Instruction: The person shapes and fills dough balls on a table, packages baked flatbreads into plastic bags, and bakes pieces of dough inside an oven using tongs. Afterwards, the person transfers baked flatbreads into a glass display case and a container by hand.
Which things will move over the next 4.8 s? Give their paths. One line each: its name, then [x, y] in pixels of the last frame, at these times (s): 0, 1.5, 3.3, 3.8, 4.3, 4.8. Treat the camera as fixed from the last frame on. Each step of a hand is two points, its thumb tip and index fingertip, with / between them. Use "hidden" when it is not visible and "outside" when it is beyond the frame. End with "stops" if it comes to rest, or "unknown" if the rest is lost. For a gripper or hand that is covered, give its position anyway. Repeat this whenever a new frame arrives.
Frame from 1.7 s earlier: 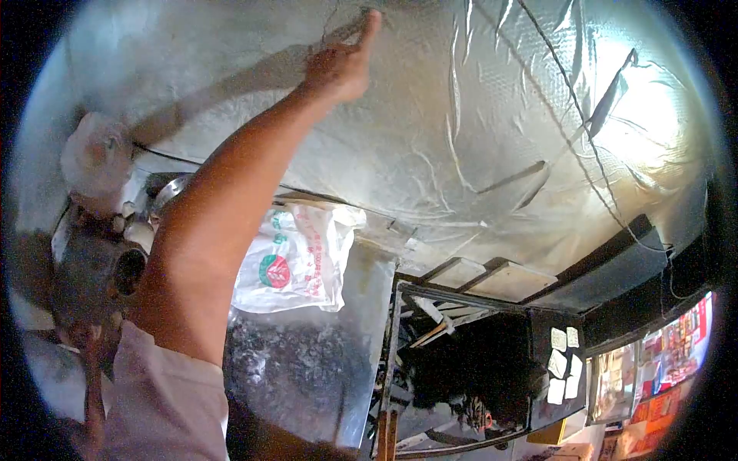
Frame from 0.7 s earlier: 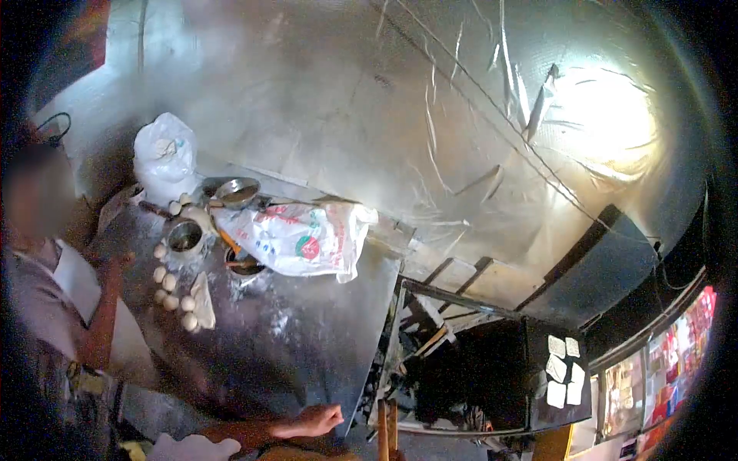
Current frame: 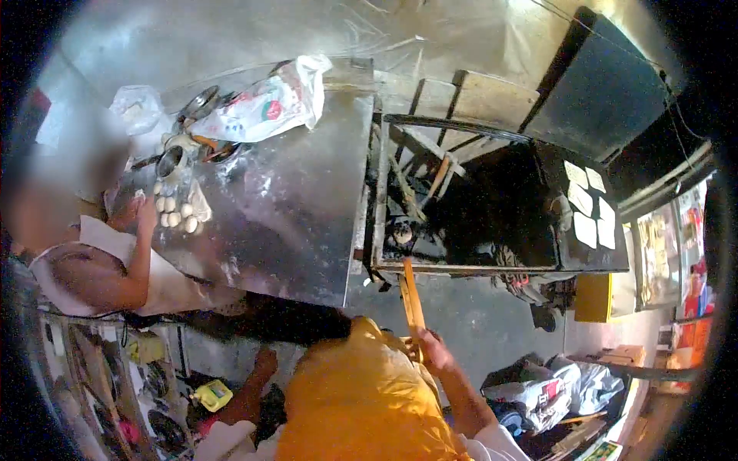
long wooden-handled tongs: [412, 302] hidden [401, 275] stops
elongated lump of dough: [199, 202] [199, 202] [199, 202] [199, 202] [205, 201] [224, 202]
small round dough ball: [190, 225] [190, 225] [190, 225] [190, 225] [203, 228] [222, 181]
left hand: [286, 354]/[279, 362] [303, 309]/[298, 311] [328, 307]/[339, 312] [227, 264]/[230, 269] [209, 199]/[199, 197] [233, 210]/[232, 193]
right hand: [421, 330]/[410, 333] [426, 274]/[411, 272] [389, 337]/[396, 330] [340, 299]/[343, 301] [314, 276]/[322, 276] [300, 242]/[308, 240]

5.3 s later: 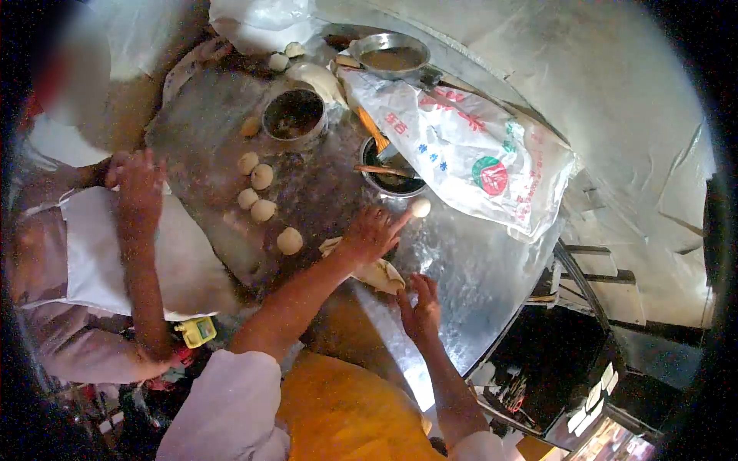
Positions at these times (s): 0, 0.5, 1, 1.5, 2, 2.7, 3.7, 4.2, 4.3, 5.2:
elongated lump of dough: [371, 270] [369, 270] [437, 321] [436, 318] [401, 351] [400, 397] [365, 342] [348, 327] [344, 324] [325, 361]
small round dough ball: [420, 209] [397, 216] [332, 199] [280, 186] stops
metal pot of oily filling: [293, 118] [293, 118] [295, 121] [342, 213] stops
left hand: [397, 243]/[407, 213] [388, 232]/[399, 207] [309, 154]/[302, 138] [350, 301]/[350, 289] [400, 328]/[409, 338] [401, 371]/[421, 376] [360, 333]/[372, 335] [353, 312]/[362, 322] [350, 311]/[355, 321] [323, 353]/[335, 361]
right hand: [402, 292]/[414, 277] [382, 286]/[390, 269] [448, 342]/[451, 341] [436, 342]/[451, 341] [404, 354]/[403, 349] [422, 422]/[405, 397] [475, 458]/[567, 406] unknown

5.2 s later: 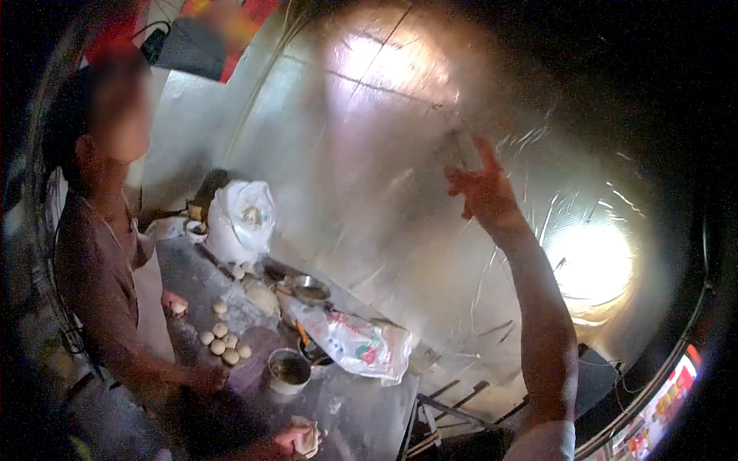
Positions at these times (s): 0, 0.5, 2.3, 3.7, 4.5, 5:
elongated lump of dough: [306, 438] [282, 443] [366, 445] [345, 431] [355, 430] [350, 425]
left hand: [302, 434]/[310, 440] [287, 436]/[293, 435] [382, 442]/[381, 444] [350, 425]/[350, 422] [349, 459]/[359, 460] [346, 436]/[354, 438]
right hand: [449, 167]/[476, 142] [343, 274]/[350, 249] [380, 446]/[356, 446] [348, 429]/[340, 429] [353, 441]/[357, 437] [351, 440]/[349, 435]

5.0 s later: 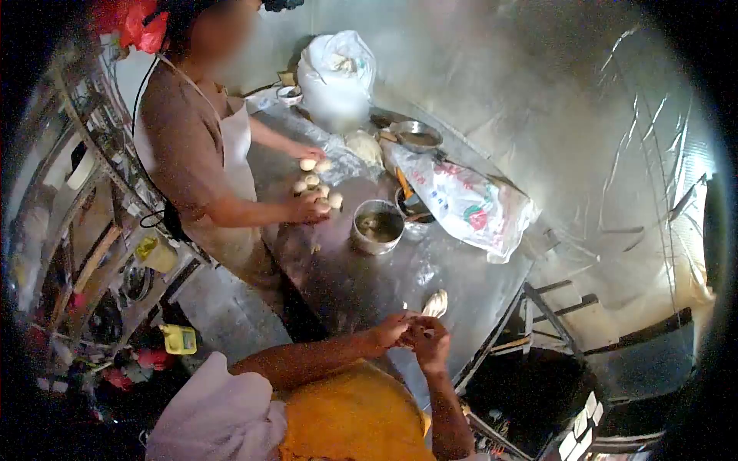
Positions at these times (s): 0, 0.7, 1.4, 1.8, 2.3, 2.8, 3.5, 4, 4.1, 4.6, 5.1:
palm-sized dough portion: [409, 331] [384, 326] [330, 318] [315, 311] [346, 290] [351, 254] [437, 335] [442, 340] [445, 331] [452, 328] [474, 315]
small dough scrap: hidden [323, 244] [323, 244] [333, 262] [374, 215] [372, 228] hidden hidden hidden hidden hidden
left hand: [415, 319]/[426, 323] [386, 330]/[393, 326] [332, 317]/[334, 313] [316, 310]/[320, 305] [340, 291]/[347, 281] [347, 249]/[353, 246] [432, 330]/[453, 310] [443, 341]/[473, 321] [447, 338]/[471, 309] [451, 332]/[472, 301] [464, 313]/[473, 296]
right hand: [415, 327]/[418, 318] [433, 332]/[436, 331] [342, 264]/[339, 253] [338, 272]/[333, 268] [377, 214]/[377, 211] [372, 230]/[372, 232] [421, 347]/[433, 313] [433, 345]/[442, 317] [439, 336]/[446, 312] [445, 324]/[451, 310] [476, 306]/[474, 300]

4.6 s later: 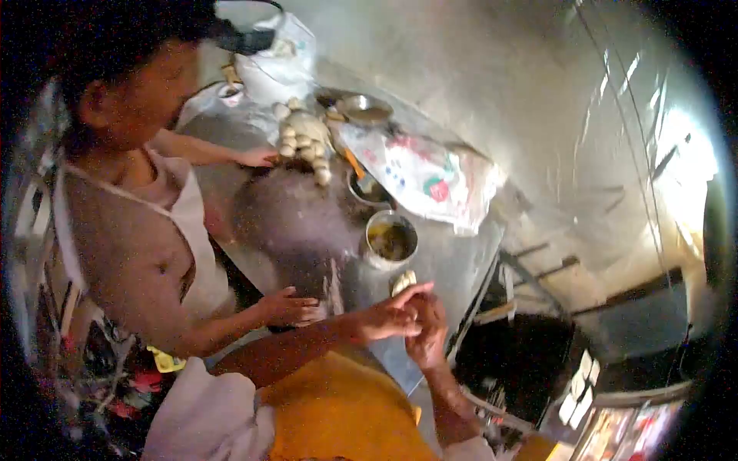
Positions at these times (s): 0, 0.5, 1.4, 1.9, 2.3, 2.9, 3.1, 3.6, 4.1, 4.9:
elongated lump of dough: [404, 282] [404, 282] [404, 282] [404, 282] [404, 282] [404, 282] [404, 282] [404, 282] [409, 289] [395, 332]
palm-sized dough portion: [414, 320] [431, 307] [425, 309] [431, 313] [401, 317] [351, 276] [342, 287] [339, 294] [337, 286] [337, 273]
left hand: [414, 324]/[433, 289] [425, 304]/[435, 282] [431, 307]/[437, 292] [436, 317]/[441, 296] [406, 309]/[412, 301] [372, 287]/[370, 262] [344, 293]/[351, 272] [372, 284]/[365, 260] [374, 283]/[373, 262] [396, 334]/[400, 317]
right hand: [405, 317]/[410, 301] [437, 296]/[435, 288] [445, 289]/[426, 295] [453, 293]/[427, 292] [409, 322]/[410, 308] [429, 350]/[428, 347] [408, 348]/[410, 340] [404, 309]/[410, 301] [408, 289]/[418, 288] [401, 322]/[399, 325]

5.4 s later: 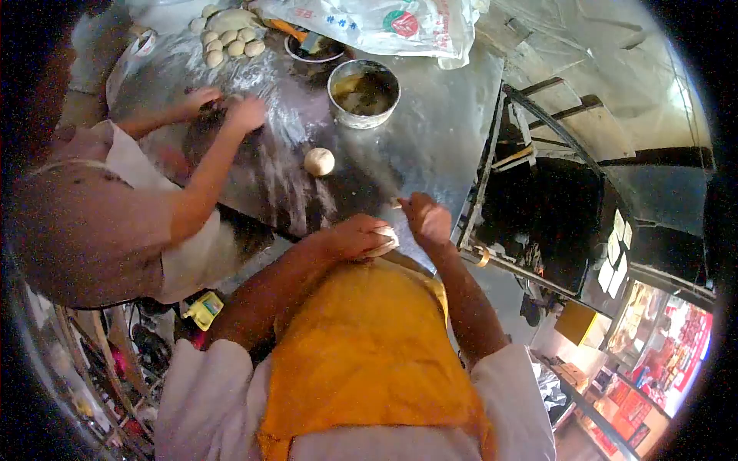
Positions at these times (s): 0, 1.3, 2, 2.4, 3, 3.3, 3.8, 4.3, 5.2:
elongated lump of dough: [382, 240] [327, 178] [348, 133] [328, 125] [374, 175] [372, 181] [376, 106] outside [417, 61]
small dough scrap: [397, 204] [396, 200] [372, 90] [361, 83] [385, 171] [380, 173] hidden hidden hidden
white printed flour sack: [378, 23] [378, 23] [378, 23] [378, 23] [378, 23] [378, 23] [378, 23] outside [389, 22]
left hand: [383, 246]/[388, 242] [327, 179]/[331, 174] [346, 130]/[337, 111] [326, 121]/[333, 117] [374, 166]/[380, 139] [373, 180]/[376, 154] [375, 95]/[382, 92] outside [422, 53]/[414, 38]
right hand: [403, 205]/[413, 207] [397, 194]/[400, 190] [368, 88]/[367, 86] [360, 82]/[363, 88] [369, 203]/[374, 154] [372, 203]/[375, 161] [429, 75]/[426, 75] [445, 2]/[449, 2] [442, 110]/[436, 112]

